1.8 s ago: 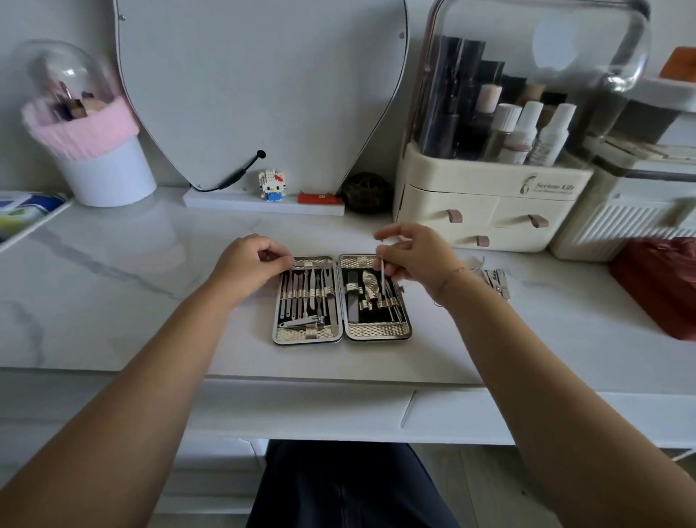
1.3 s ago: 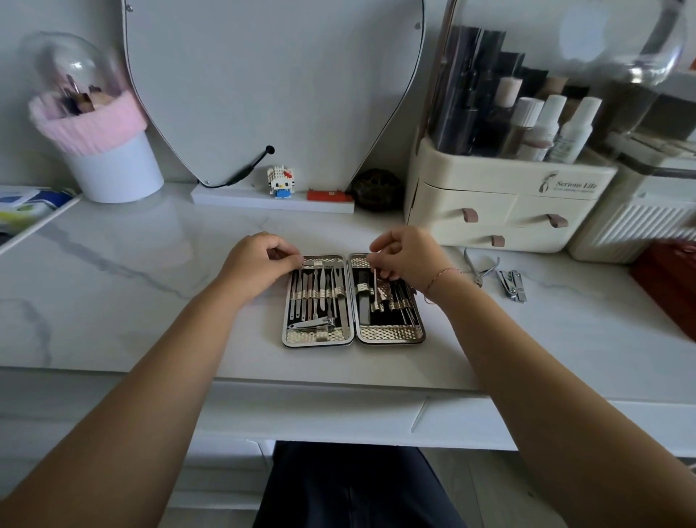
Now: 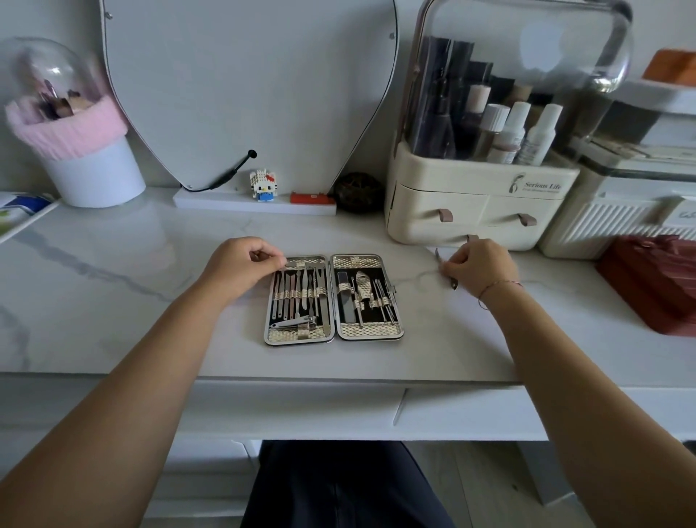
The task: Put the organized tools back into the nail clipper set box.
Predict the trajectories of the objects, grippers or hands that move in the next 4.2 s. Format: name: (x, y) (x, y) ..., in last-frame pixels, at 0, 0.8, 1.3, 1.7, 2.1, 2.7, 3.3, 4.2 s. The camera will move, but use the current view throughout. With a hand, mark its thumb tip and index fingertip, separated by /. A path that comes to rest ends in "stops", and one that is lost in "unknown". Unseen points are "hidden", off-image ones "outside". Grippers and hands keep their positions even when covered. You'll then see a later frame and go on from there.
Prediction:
metal cuticle nipper: (449, 271) (413, 295) (418, 297) (406, 278) (377, 259) (366, 269) (367, 266) (369, 273)
left hand: (287, 260)/(286, 257) (287, 257)/(285, 251) (377, 275)/(366, 263) (379, 282)/(366, 267) (374, 273)/(361, 269) stops
right hand: (448, 265)/(447, 273) (442, 275)/(436, 277) (429, 271)/(449, 283) (418, 255)/(426, 263) (391, 239)/(396, 243) (369, 242)/(378, 251) (376, 246)/(374, 249) (375, 248)/(366, 256)

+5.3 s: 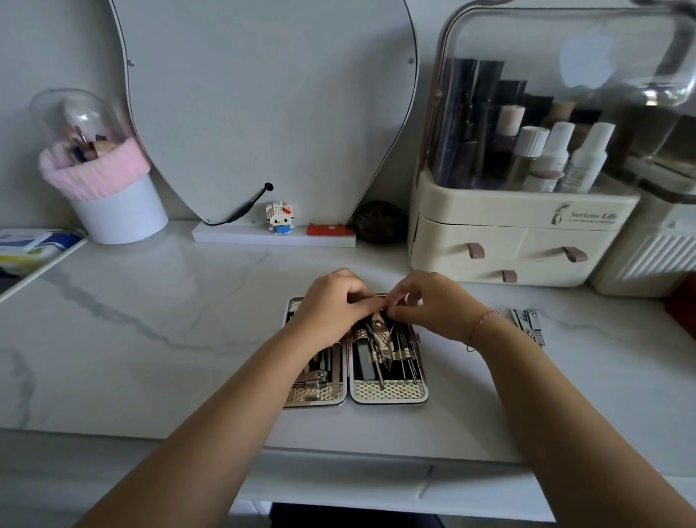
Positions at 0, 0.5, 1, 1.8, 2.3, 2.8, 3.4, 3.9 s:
silver nail clipper: (535, 326) (535, 326) (535, 326) (535, 326) (535, 326) (533, 326) (497, 295) (344, 256)
left hand: (383, 298)/(376, 299) (327, 286)/(327, 287) (329, 285)/(328, 288) (328, 286)/(327, 288) (326, 281)/(326, 288) (324, 282)/(328, 290) (320, 276)/(321, 283) (333, 261)/(347, 286)
right hand: (387, 307)/(384, 309) (369, 321)/(377, 316) (375, 321)/(385, 323) (377, 319)/(385, 321) (402, 306)/(407, 303) (526, 312)/(536, 329) (491, 281)/(498, 291) (353, 253)/(352, 259)

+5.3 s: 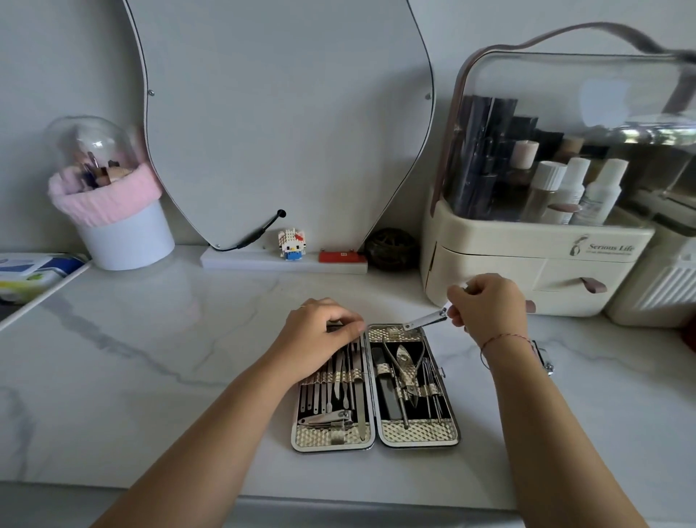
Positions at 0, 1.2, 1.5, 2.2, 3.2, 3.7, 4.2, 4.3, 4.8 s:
silver nail clipper: (428, 319) (416, 327) (408, 327) (385, 328) (389, 337) stops
silver nail clipper: (543, 358) (543, 358) (543, 358) (543, 358) (533, 353) (398, 339) (358, 360) (355, 369) (358, 394)
left hand: (366, 322)/(366, 318) (365, 322)/(367, 321) (366, 322)/(367, 320) (362, 319)/(364, 320) (357, 314)/(358, 318) (399, 351)/(403, 333) (344, 364)/(349, 356) (337, 367)/(343, 362) (333, 404)/(343, 390)
right hand: (459, 293)/(458, 310) (445, 308)/(443, 308) (435, 306)/(432, 308) (390, 321)/(396, 320) (538, 354)/(552, 360) (404, 345)/(415, 342) (362, 347)/(369, 345) (369, 349)/(373, 350) (382, 365)/(359, 371)

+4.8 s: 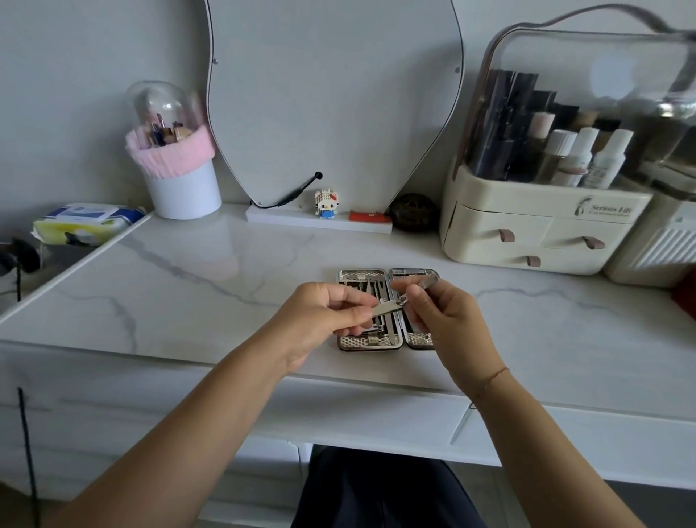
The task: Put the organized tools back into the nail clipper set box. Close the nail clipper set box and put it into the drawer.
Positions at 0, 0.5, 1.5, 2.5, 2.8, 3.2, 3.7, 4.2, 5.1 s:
silver nail clipper: (389, 306) (397, 275) (344, 313) (363, 332) (358, 333) (365, 336) (377, 345) (375, 338) (375, 338)
left hand: (369, 313)/(378, 303) (389, 296)/(376, 271) (329, 304)/(337, 296) (363, 334)/(368, 322) (365, 334)/(369, 327) (368, 341)/(373, 331) (374, 347)/(373, 333) (370, 351)/(345, 288) (346, 257)/(367, 266)
right hand: (410, 285)/(392, 286) (388, 272)/(385, 258) (398, 302)/(398, 303) (427, 316)/(423, 307) (372, 312)/(377, 303) (359, 308)/(364, 315) (403, 323)/(407, 326) (451, 321)/(447, 304) (452, 297)/(444, 302)

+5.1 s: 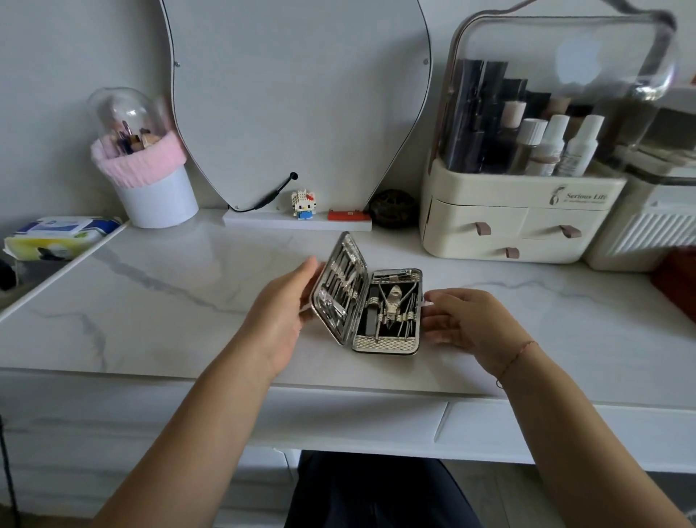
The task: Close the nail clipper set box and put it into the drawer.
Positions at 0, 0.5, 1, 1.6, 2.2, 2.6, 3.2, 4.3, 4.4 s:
gold manicure set case: (367, 304) (392, 308) (395, 313) (394, 317) (394, 317) (394, 317) (394, 317) (395, 312) (403, 315)
white vanity drawer: (598, 438) (598, 438) (598, 438) (598, 438) outside outside outside outside outside
left hand: (317, 261)/(339, 268) (403, 315)/(391, 282) (412, 322)/(397, 285) (526, 419)/(507, 380) (526, 429)/(502, 371) (538, 454)/(515, 393) outside (407, 314)/(364, 289) (419, 325)/(375, 287)
right hand: (428, 296)/(420, 300) (405, 293)/(403, 313) (411, 302)/(413, 319) (607, 460)/(599, 458) (617, 453)/(579, 438) (695, 513)/(680, 509) outside (442, 278)/(434, 292) (447, 277)/(442, 291)

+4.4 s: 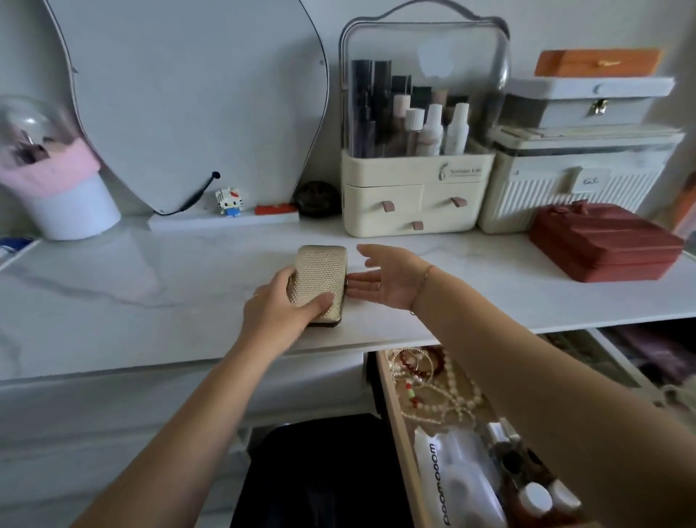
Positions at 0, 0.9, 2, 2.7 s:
gold manicure set case: (319, 285) (588, 372) (591, 384) hidden
white vanity drawer: (571, 474) (571, 474) (652, 524) (557, 370)
left hand: (332, 291)/(296, 266) (543, 370)/(555, 369) outside/(552, 411) (428, 378)/(406, 316)
right hand: (353, 248)/(355, 262) (634, 364)/(623, 370) outside/(635, 415) (523, 365)/(543, 300)

